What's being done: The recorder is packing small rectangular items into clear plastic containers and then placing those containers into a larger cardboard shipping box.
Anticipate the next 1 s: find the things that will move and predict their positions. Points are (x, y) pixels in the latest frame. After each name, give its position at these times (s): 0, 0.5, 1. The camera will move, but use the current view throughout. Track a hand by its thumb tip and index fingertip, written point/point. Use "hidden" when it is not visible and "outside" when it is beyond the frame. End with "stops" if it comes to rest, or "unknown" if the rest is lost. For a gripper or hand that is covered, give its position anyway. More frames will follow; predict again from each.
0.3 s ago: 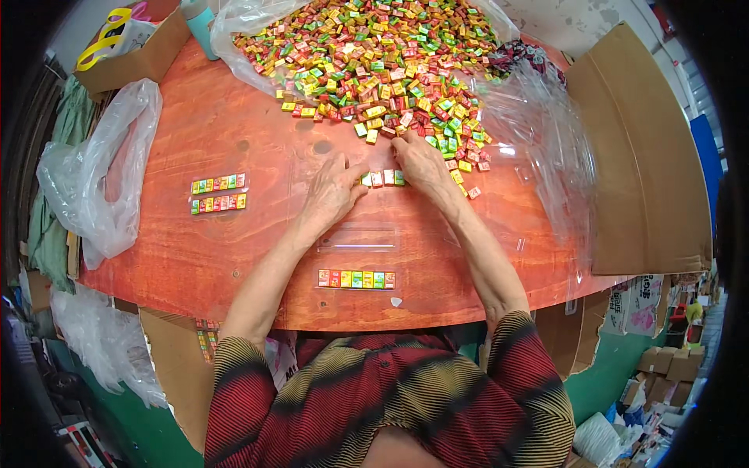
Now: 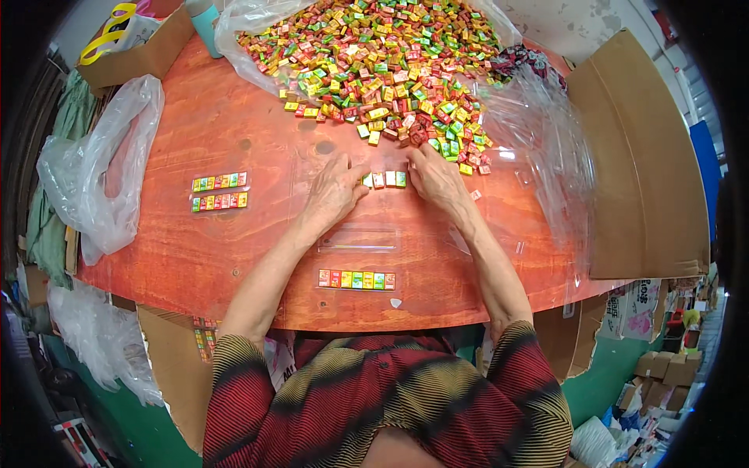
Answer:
short row of colorful wrapped candies: (383, 179) (381, 181) (370, 217)
left hand: (366, 192)/(370, 169) (370, 195)/(378, 169) (361, 227)/(366, 206)
right hand: (414, 167)/(414, 159) (400, 192)/(399, 171) (389, 222)/(387, 204)

